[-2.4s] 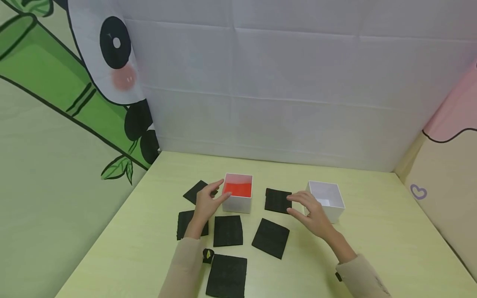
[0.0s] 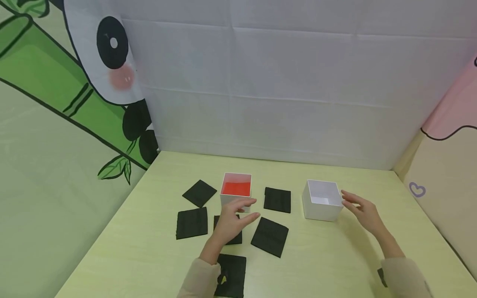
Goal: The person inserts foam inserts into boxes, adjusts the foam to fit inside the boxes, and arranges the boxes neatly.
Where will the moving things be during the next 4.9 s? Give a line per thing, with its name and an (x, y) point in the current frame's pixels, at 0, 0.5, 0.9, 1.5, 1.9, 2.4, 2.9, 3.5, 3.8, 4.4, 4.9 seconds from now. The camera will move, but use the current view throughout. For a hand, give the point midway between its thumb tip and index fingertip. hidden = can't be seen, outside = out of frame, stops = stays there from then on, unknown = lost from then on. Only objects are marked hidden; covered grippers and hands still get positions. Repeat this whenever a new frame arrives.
black square foam insert: (277, 199) (277, 199) (277, 199) (277, 199) (277, 199) (277, 199) (275, 204) (276, 204) (279, 203) (283, 195) (285, 190)
left hand: (252, 207) (264, 205) (272, 201) (276, 198) (276, 195) (275, 195) (272, 201) (269, 203) (270, 202) (274, 196) (277, 189)

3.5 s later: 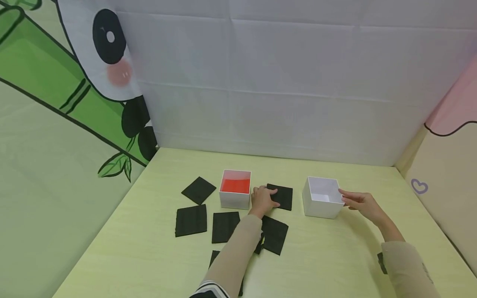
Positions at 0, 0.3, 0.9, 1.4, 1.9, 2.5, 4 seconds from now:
black square foam insert: (279, 197) (283, 196) (286, 188) (289, 183) (290, 185) (314, 168) (329, 169)
left hand: (272, 196) (273, 195) (277, 190) (279, 183) (278, 178) (295, 165) (313, 166)
right hand: (334, 195) (334, 194) (336, 185) (337, 186) (336, 193) (338, 177) (338, 177)

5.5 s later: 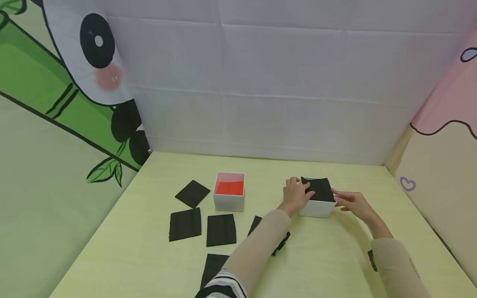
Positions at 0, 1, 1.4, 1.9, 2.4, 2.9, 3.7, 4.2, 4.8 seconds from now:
left hand: (305, 186) (308, 193) (324, 197) (317, 197) (312, 196) (311, 196) (312, 190) (305, 187) (285, 206)

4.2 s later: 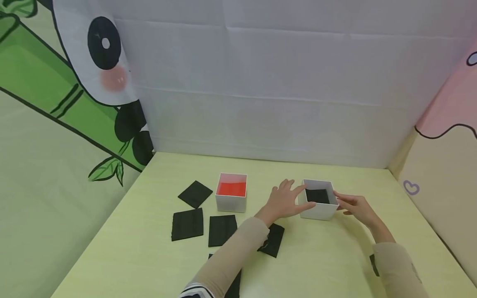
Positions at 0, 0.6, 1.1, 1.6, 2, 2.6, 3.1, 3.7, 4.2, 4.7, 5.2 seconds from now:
black square foam insert: (272, 240) (272, 240) (272, 240) (272, 240) (259, 245) (260, 245) (262, 242) (271, 231) (271, 229) (282, 213) (297, 206)
left hand: (303, 195) (281, 214) (268, 226) (259, 240) (259, 241) (258, 242) (257, 234) (265, 223) (269, 217) (275, 197) (287, 191)

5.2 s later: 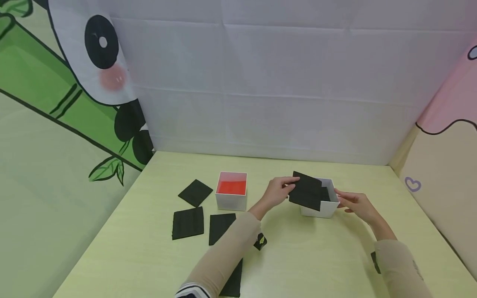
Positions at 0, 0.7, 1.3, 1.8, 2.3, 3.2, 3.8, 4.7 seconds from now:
black square foam insert: (306, 191) (314, 186) (321, 187) (321, 189) (321, 190) (321, 189) (322, 192) (321, 193)
left hand: (290, 181) (298, 178) (304, 180) (304, 183) (304, 186) (315, 197) (324, 198) (311, 200)

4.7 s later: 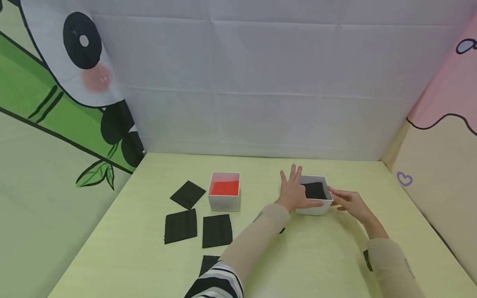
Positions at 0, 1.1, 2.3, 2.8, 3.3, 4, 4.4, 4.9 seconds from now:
left hand: (305, 199) (304, 202) (300, 200) (289, 203) (265, 211) (230, 232) (224, 248) (217, 259)

